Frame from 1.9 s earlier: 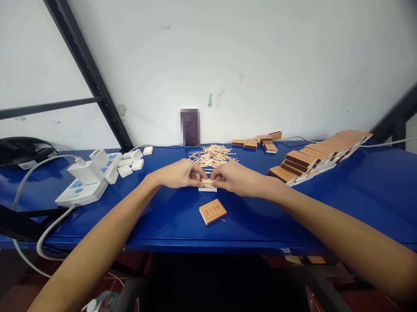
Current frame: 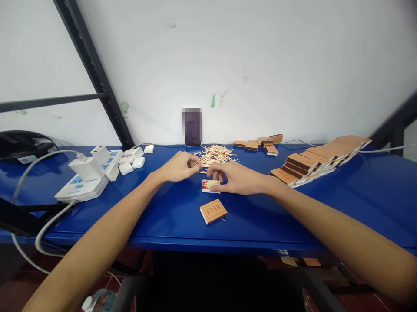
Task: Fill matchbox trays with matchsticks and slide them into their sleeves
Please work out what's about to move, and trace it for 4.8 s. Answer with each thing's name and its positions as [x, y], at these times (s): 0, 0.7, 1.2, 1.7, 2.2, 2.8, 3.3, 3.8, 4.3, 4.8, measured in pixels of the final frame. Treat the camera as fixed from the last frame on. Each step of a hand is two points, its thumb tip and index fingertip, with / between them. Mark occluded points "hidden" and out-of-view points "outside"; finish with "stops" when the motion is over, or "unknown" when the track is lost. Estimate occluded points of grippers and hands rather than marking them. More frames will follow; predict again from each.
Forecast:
left hand: [200, 169]/[200, 174] [198, 167]/[193, 174] [196, 170]/[202, 167] [202, 172]/[206, 171] [204, 176]/[205, 176] [206, 176]/[205, 174] [199, 168]/[199, 169] [199, 166]/[197, 167] [198, 171]/[205, 174] [205, 177]/[205, 175]
right hand: [210, 188]/[209, 179] [213, 185]/[211, 184] [223, 168]/[217, 169] [223, 175]/[223, 179] [218, 173]/[214, 171] [214, 169]/[208, 169] [208, 170]/[207, 172] [207, 170]/[207, 173] [210, 174]/[209, 175] [208, 178]/[208, 177]

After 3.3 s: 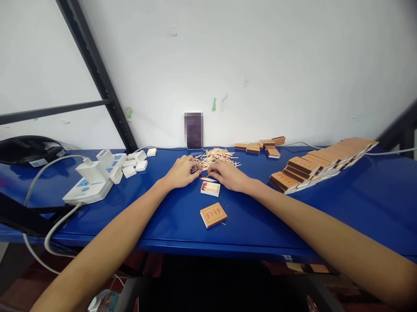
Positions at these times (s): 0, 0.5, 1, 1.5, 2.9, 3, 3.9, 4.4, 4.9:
brown matchbox sleeve: [213, 215] [213, 215] [213, 215] [213, 215] [213, 215] [213, 215] [221, 201] [225, 188] [225, 181]
left hand: [200, 171]/[201, 172] [200, 169]/[199, 170] [199, 174]/[206, 177] [206, 181]/[206, 179] [209, 189]/[209, 186] [208, 191]/[210, 181] [209, 192]/[210, 183] [206, 189]/[203, 182] [208, 190]/[209, 184]
right hand: [209, 173]/[208, 175] [208, 174]/[208, 176] [211, 178]/[210, 178] [208, 181]/[209, 180] [214, 190]/[218, 193] [214, 190]/[218, 192] [227, 209]/[219, 205] [224, 197]/[224, 189] [220, 190]/[222, 184]

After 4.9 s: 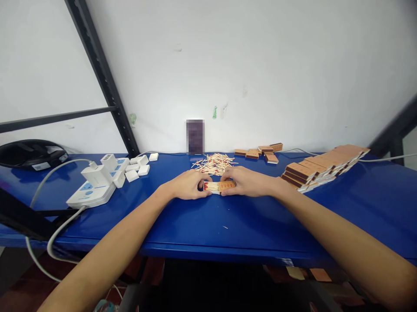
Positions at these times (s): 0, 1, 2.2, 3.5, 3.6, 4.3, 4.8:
brown matchbox sleeve: [227, 185] [219, 186] [280, 178] [283, 180] stops
white matchbox tray: [154, 157] [154, 157] [154, 157] [180, 163] [201, 176] [220, 204] [220, 204]
brown matchbox sleeve: [240, 152] [240, 152] [240, 152] [237, 153] [239, 154] [247, 185] [249, 184]
left hand: [210, 194]/[211, 188] [214, 195]/[221, 169] [182, 158]/[182, 157] [184, 168]/[191, 155] [202, 182]/[212, 168] [197, 176]/[198, 175] [197, 178]/[197, 177]
right hand: [222, 194]/[224, 188] [214, 192]/[209, 184] [271, 174]/[278, 174] [238, 156]/[232, 150] [239, 156]/[233, 151] [238, 182]/[227, 176] [205, 176]/[205, 177]

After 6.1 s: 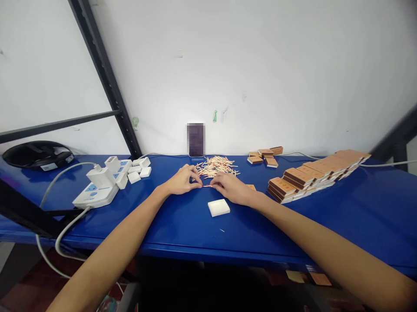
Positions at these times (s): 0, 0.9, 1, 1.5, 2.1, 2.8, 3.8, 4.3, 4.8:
small bunch of red-tipped matchsticks: [207, 185] [210, 188] [209, 188] [207, 190] [210, 193] [210, 194] [212, 193] [216, 191] [211, 191]
left hand: [202, 187]/[203, 187] [194, 182]/[195, 183] [194, 183]/[196, 183] [202, 183]/[206, 186] [199, 187]/[201, 188] [203, 188]/[205, 190] [205, 189]/[213, 190] [212, 192]/[214, 194] [207, 186]/[206, 186]
right hand: [214, 185]/[210, 188] [214, 186]/[213, 189] [214, 186]/[213, 189] [212, 188]/[210, 190] [214, 192]/[212, 194] [216, 193]/[212, 195] [222, 196]/[218, 199] [224, 190]/[224, 193] [214, 192]/[215, 194]

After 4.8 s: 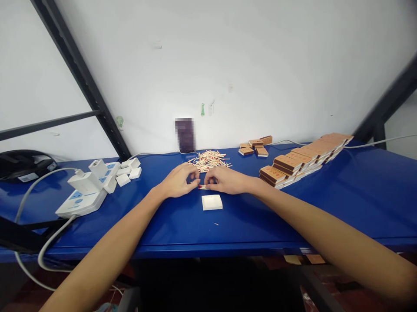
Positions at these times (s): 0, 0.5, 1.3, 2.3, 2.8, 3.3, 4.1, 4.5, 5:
left hand: [199, 182]/[197, 182] [197, 188]/[198, 188] [187, 173]/[185, 173] [197, 177]/[199, 177] [195, 175]/[196, 178] [194, 184]/[195, 186] [195, 178]/[196, 182] stops

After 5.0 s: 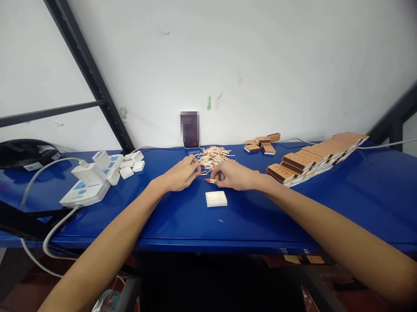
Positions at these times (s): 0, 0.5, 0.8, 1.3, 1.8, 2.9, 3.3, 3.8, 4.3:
white matchbox tray: [216, 198] [216, 198] [216, 198] [206, 189] [207, 189] [205, 192] [203, 193] [206, 192] [207, 197]
small bunch of red-tipped matchsticks: [211, 180] [216, 180] [216, 179] [214, 177] [214, 182] [215, 182] [206, 190] [205, 191] [206, 194]
left hand: [201, 174]/[200, 176] [211, 189]/[208, 192] [213, 211]/[209, 196] [205, 200]/[198, 189] [208, 195]/[201, 187] [206, 185]/[211, 184] [199, 174]/[198, 181] [197, 195]/[203, 186] [203, 195]/[199, 192]
right hand: [217, 183]/[212, 184] [218, 185]/[217, 185] [220, 183]/[217, 183] [218, 182]/[215, 181] [215, 177]/[213, 178] [225, 186]/[225, 187] [214, 193]/[212, 192] [215, 187]/[214, 186] [210, 193]/[216, 194]

